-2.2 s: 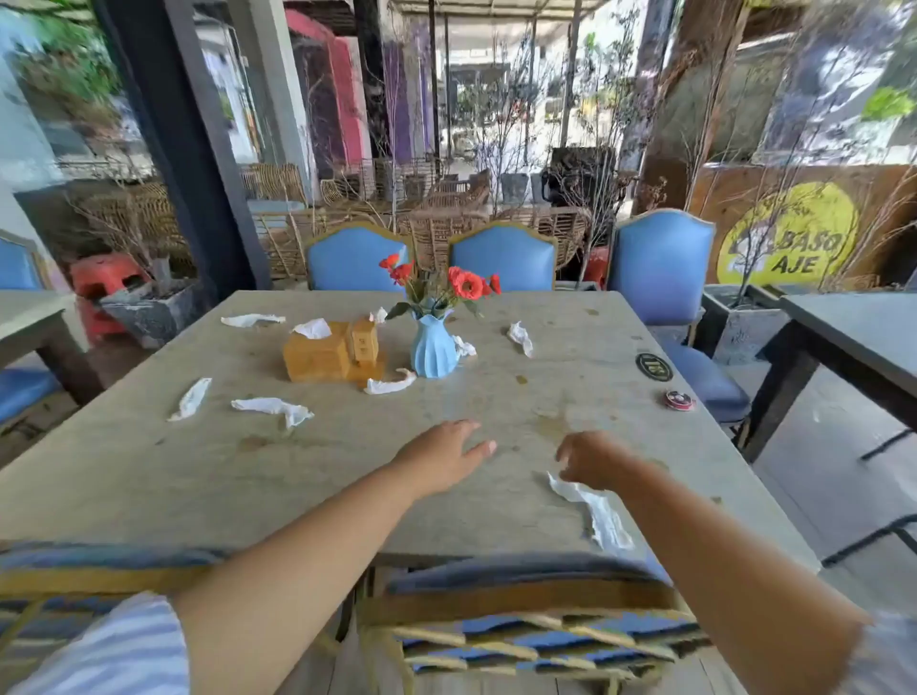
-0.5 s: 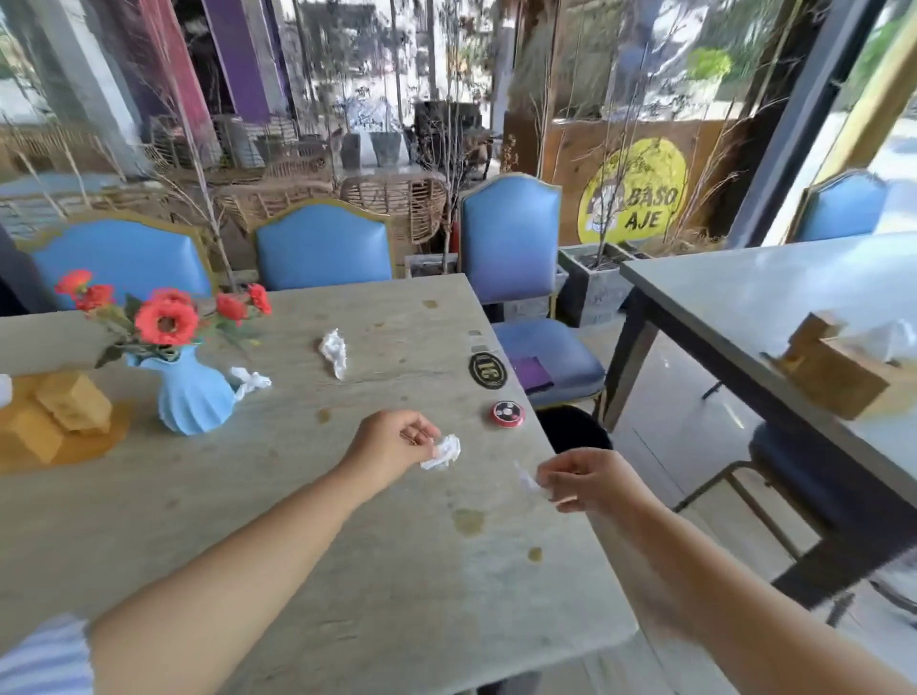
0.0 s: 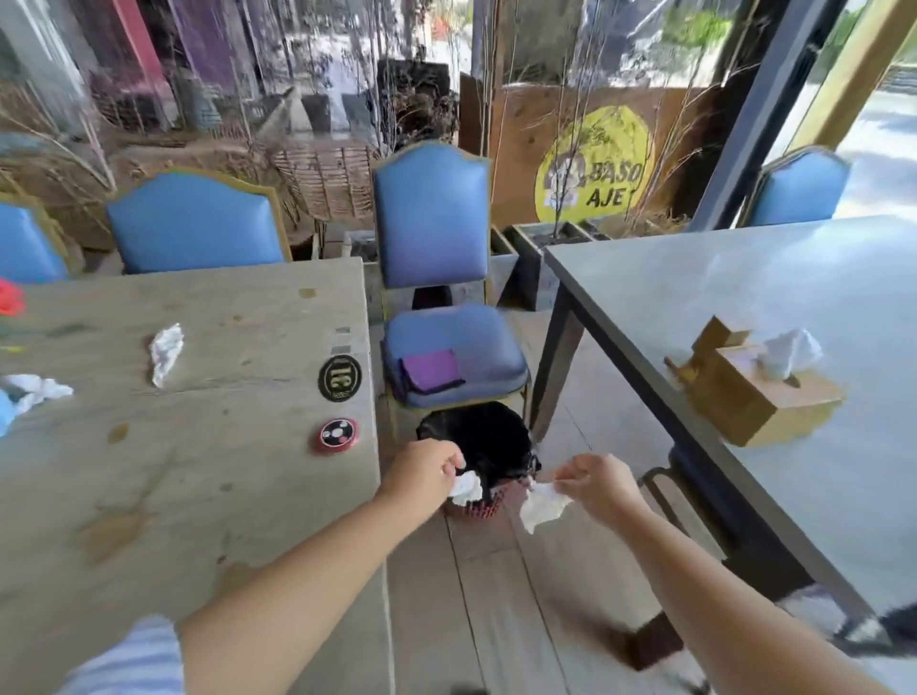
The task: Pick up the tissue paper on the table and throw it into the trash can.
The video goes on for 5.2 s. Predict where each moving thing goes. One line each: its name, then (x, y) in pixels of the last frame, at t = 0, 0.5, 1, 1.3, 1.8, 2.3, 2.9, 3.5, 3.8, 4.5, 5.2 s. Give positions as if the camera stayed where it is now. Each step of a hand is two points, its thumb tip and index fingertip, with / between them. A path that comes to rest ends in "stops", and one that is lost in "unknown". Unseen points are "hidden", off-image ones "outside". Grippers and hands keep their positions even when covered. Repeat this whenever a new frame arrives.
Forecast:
long white tissue: (542, 506) (527, 399) (504, 408) (493, 433) hidden hidden hidden hidden hidden hidden hidden
curved white tissue: (466, 487) (478, 390) (470, 406) (471, 430) hidden hidden hidden hidden hidden hidden hidden
twisted white tissue: (165, 353) (165, 353) (165, 353) (165, 353) (165, 353) (165, 353) (165, 353) (176, 365) (209, 347) (469, 364) (488, 435)
small crumpled white tissue: (37, 390) (37, 390) (37, 390) (37, 390) (37, 390) (37, 390) (37, 390) (61, 387) (127, 361) (439, 353) (473, 439)
left hand: (445, 466)/(461, 465) (460, 382)/(474, 381) (459, 400)/(465, 399) (462, 423)/(467, 423) (461, 371)/(460, 373) (367, 342)/(361, 343) (181, 375)/(168, 375) (64, 396)/(62, 399) (130, 372)/(129, 363) (437, 359)/(442, 356) (475, 440)/(467, 439)
right hand: (560, 487)/(556, 485) (541, 381)/(535, 382) (514, 398)/(507, 398) (501, 424)/(496, 425) (484, 372)/(478, 377) (388, 335)/(386, 339) (211, 335)/(199, 330) (184, 353)/(172, 356) (222, 334)/(209, 333) (475, 353)/(474, 356) (499, 435)/(497, 437)

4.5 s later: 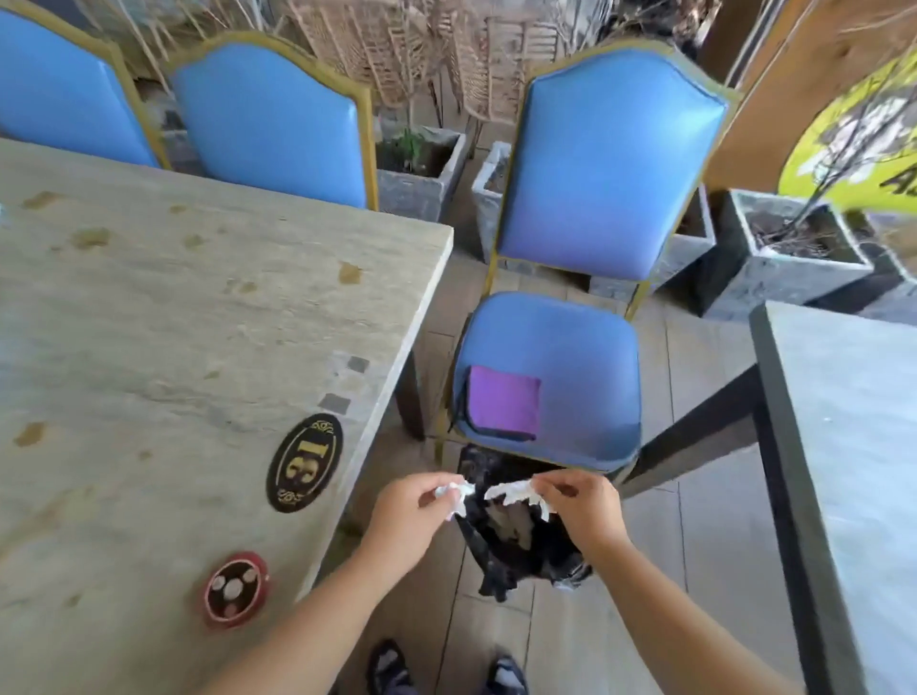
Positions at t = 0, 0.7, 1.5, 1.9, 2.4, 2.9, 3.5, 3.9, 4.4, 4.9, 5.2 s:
twisted white tissue: (517, 493) (542, 506) hidden hidden hidden hidden hidden hidden hidden hidden hidden
small crumpled white tissue: (456, 496) (517, 509) hidden hidden hidden hidden hidden hidden hidden hidden hidden
left hand: (455, 490)/(468, 486) (521, 508)/(513, 497) (493, 574)/(483, 537) outside outside outside outside outside outside outside outside
right hand: (534, 482)/(531, 482) (556, 515)/(552, 514) (532, 558)/(520, 554) outside outside outside outside outside outside outside outside

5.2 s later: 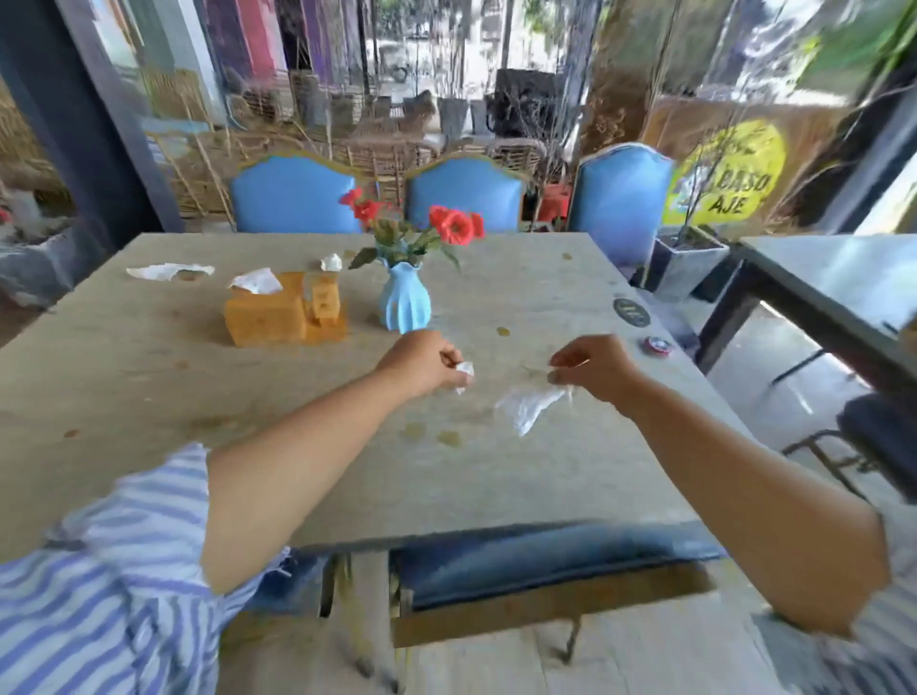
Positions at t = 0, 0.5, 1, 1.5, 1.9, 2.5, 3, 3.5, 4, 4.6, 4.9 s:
narrow folded white tissue: (463, 374) (691, 414) (743, 377) (703, 358) (661, 367) hidden hidden hidden hidden hidden hidden
wide crumpled white tissue: (532, 406) (777, 451) (801, 377) (753, 339) (696, 354) hidden hidden hidden hidden hidden hidden
left hand: (473, 378)/(460, 372) (736, 421)/(715, 414) (782, 356)/(771, 359) (726, 335)/(730, 332) (674, 347)/(675, 346) (650, 373)/(648, 378) (717, 305)/(706, 309) (804, 378)/(781, 376) (805, 385)/(764, 385) (481, 461)/(435, 455) (277, 485)/(245, 473)
right hand: (547, 382)/(553, 367) (791, 431)/(788, 420) (819, 371)/(817, 363) (761, 333)/(756, 334) (705, 346)/(703, 352) (672, 370)/(669, 372) (718, 306)/(715, 315) (811, 365)/(800, 372) (803, 380)/(787, 386) (506, 431)/(493, 434) (313, 455)/(309, 459)

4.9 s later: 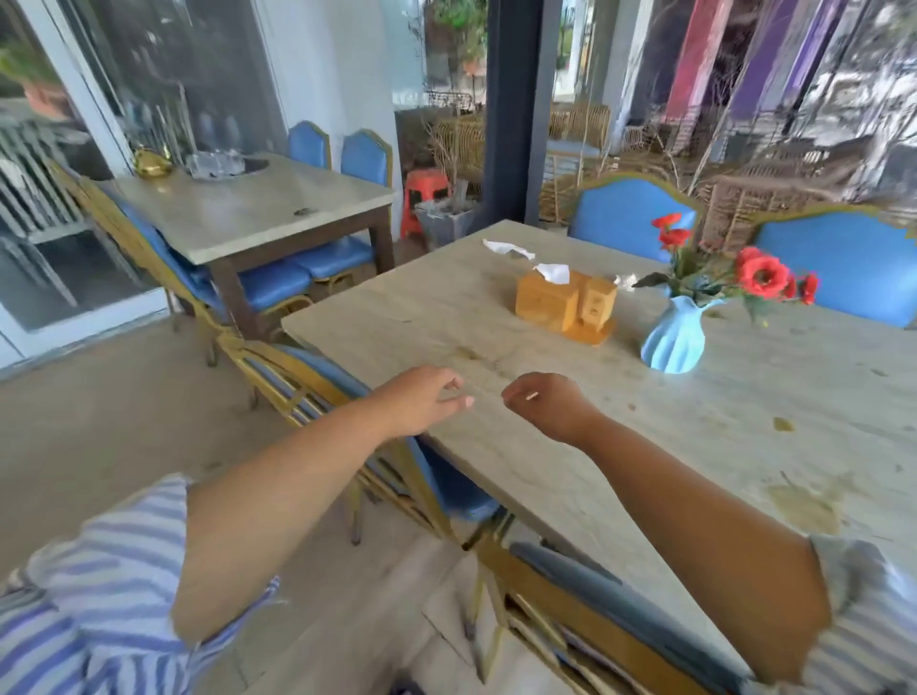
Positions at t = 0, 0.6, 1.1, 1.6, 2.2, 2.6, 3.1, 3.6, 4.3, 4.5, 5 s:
long flat white tissue: (509, 249) (509, 249) (509, 249) (509, 249) (509, 249) (509, 249) (506, 253) (529, 236) (517, 221) (470, 231) (323, 260)
balled-up white tissue: (625, 282) (625, 282) (625, 282) (625, 282) (625, 282) (625, 282) (625, 282) (625, 282) (521, 254) (453, 263) (290, 292)
left hand: (472, 397)/(462, 382) (327, 291)/(328, 293) (280, 258)/(290, 261) (316, 218)/(328, 220) (391, 199)/(404, 203) (456, 225)/(475, 226) (507, 250)/(525, 253) (540, 238)/(537, 229) (522, 223)/(523, 219) (472, 233)/(474, 229) (323, 261)/(324, 262)
right hand: (506, 397)/(504, 401) (349, 298)/(350, 304) (316, 266)/(314, 272) (358, 234)/(361, 243) (422, 225)/(428, 227) (477, 247)/(481, 248) (539, 256)/(543, 259) (618, 267)/(638, 269) (518, 254)/(524, 245) (450, 262)/(455, 254) (289, 285)/(290, 286)

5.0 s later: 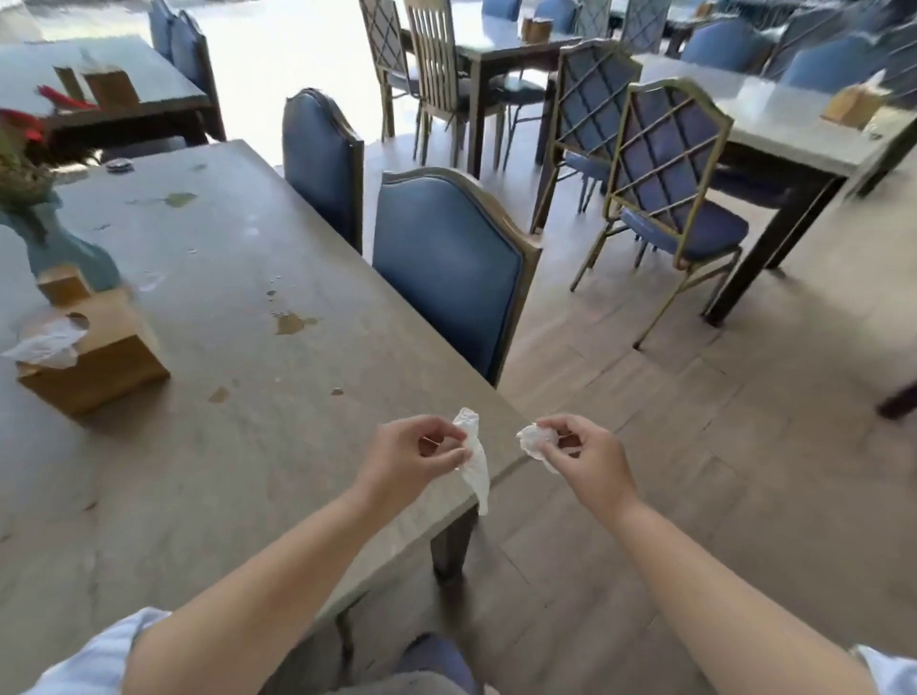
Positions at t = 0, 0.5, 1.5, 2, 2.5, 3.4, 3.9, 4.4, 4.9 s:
long flat white tissue: (471, 457) (606, 326) (517, 190) (429, 138) (352, 113) (195, 114) (120, 148) (88, 240) (110, 290)
balled-up white tissue: (537, 441) (634, 332) (528, 183) (438, 138) (353, 106) (185, 116) (104, 152) (93, 235) hidden
left hand: (472, 454)/(467, 440) (605, 322)/(605, 315) (513, 188)/(509, 188) (426, 137)/(424, 136) (348, 113)/(346, 112) (195, 115)/(190, 109) (122, 146)/(115, 145) (91, 233)/(86, 242) (112, 276)/(116, 286)
right hand: (538, 438)/(534, 427) (642, 326)/(636, 320) (531, 177)/(529, 173) (442, 130)/(439, 129) (352, 98)/(350, 97) (183, 108)/(177, 109) (100, 144)/(95, 146) (83, 227)/(82, 230) (108, 268)/(106, 274)

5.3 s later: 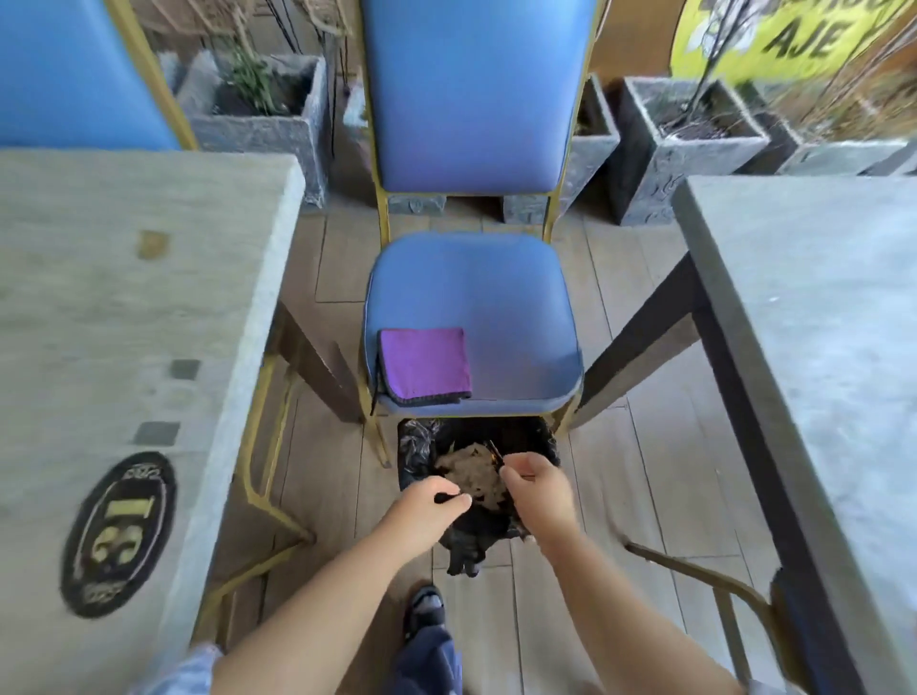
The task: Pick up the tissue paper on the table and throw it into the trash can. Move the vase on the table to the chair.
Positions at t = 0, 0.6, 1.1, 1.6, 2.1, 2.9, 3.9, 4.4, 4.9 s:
left hand: (470, 493)/(461, 487) outside unknown
right hand: (506, 468)/(505, 458) outside unknown

